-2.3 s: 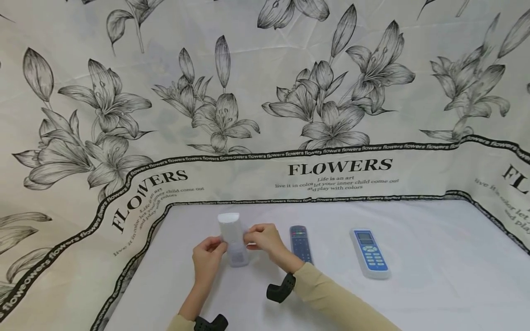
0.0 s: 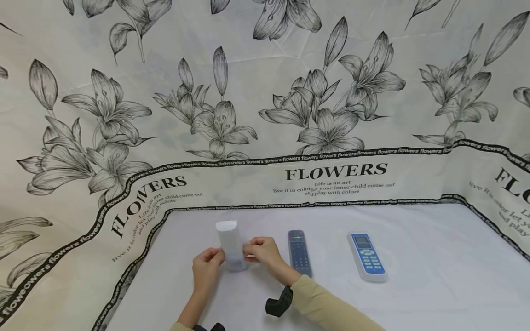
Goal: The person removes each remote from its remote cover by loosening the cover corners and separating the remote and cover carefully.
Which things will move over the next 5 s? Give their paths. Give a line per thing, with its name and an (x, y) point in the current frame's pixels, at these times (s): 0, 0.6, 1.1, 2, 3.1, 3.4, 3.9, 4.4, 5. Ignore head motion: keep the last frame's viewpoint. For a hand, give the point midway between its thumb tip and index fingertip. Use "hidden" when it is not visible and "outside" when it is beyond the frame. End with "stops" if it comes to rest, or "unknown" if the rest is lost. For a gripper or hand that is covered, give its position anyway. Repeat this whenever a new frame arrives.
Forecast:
white remote control: (232, 246) (232, 246) (231, 247) (232, 245) (232, 253) (231, 253) (231, 251) (231, 257) (227, 268)
left hand: (232, 253) (232, 254) (233, 256) (233, 258) (233, 263) (233, 261) (233, 257) (233, 258) (231, 264)
right hand: (254, 248) (254, 250) (253, 251) (254, 254) (254, 258) (254, 258) (255, 256) (254, 255) (251, 260)

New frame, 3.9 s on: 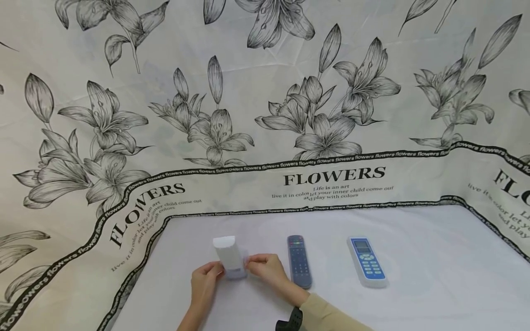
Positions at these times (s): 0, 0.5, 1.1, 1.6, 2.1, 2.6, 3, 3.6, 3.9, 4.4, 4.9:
white remote control: (230, 257) (230, 264) (226, 275) (235, 292) (232, 288) (234, 288) (236, 280) (237, 276) stops
translucent silicone remote cover: (234, 269) (234, 271) (233, 267) (235, 260) (235, 257) (237, 258) (239, 256) (240, 252) (240, 250) stops
left hand: (232, 263) (232, 265) (231, 271) (234, 266) (232, 259) (235, 268) (240, 269) (242, 269) (241, 265) (245, 270) (246, 267)
right hand: (254, 262) (253, 261) (250, 267) (254, 263) (255, 256) (256, 251) (257, 247) (258, 245) (260, 242) (259, 236) (257, 234)

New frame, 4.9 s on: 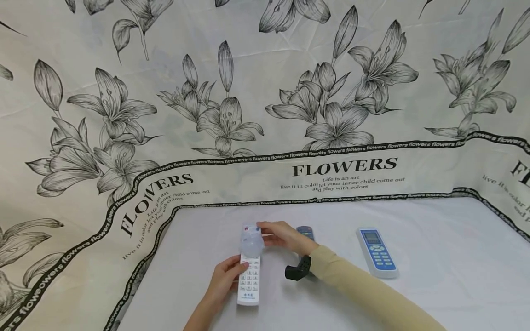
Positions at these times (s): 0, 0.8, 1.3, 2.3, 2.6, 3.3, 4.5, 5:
white remote control: (249, 264) (259, 263) (258, 263) (261, 265) (263, 264) (264, 263) (254, 258) (254, 259)
translucent silicone remote cover: (252, 240) (261, 238) (259, 239) (265, 240) (265, 239) (267, 236) (253, 232) (254, 233)
left hand: (255, 258) (266, 257) (265, 258) (269, 257) (270, 259) (270, 257) (259, 250) (260, 253)
right hand: (266, 226) (273, 221) (272, 219) (266, 221) (267, 217) (270, 212) (269, 217) (269, 217)

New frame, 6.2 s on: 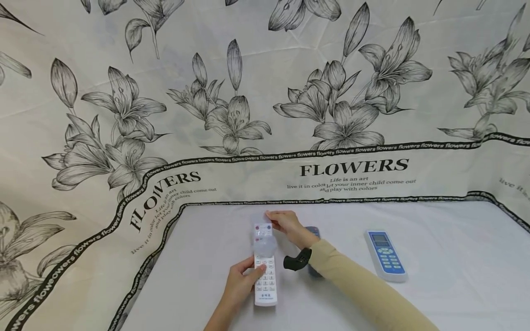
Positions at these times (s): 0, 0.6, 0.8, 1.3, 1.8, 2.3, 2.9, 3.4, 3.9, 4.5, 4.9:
translucent silicone remote cover: (263, 235) (262, 238) (263, 240) (265, 238) (267, 234) (265, 231) (258, 224) (259, 225) stops
left hand: (271, 260) (266, 261) (266, 262) (268, 261) (268, 263) (267, 262) (264, 255) (261, 255) (263, 257) stops
right hand: (274, 213) (268, 214) (264, 219) (265, 215) (271, 208) (272, 211) (272, 218) (275, 219) (278, 218) stops

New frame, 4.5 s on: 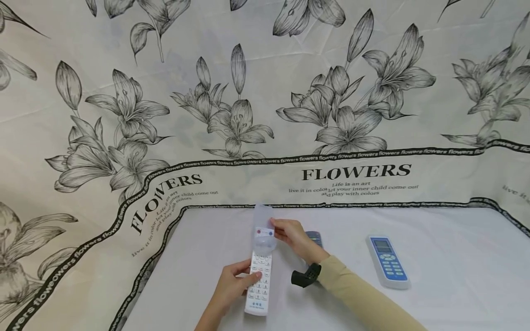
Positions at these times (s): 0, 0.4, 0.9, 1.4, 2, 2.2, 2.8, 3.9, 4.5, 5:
white remote control: (260, 272) (259, 272) (258, 273) (259, 276) (260, 278) (260, 279) (263, 278) (265, 283) stops
translucent silicone remote cover: (264, 230) (264, 228) (265, 228) (266, 231) (267, 231) (269, 232) (272, 231) (275, 230) (277, 228) (278, 226)
left hand: (266, 265) (266, 265) (265, 265) (266, 269) (267, 271) (267, 272) (269, 271) (272, 274) stops
right hand: (279, 221) (279, 218) (280, 216) (280, 216) (283, 216) (284, 216) (287, 214) (288, 215) (291, 212) (294, 208)

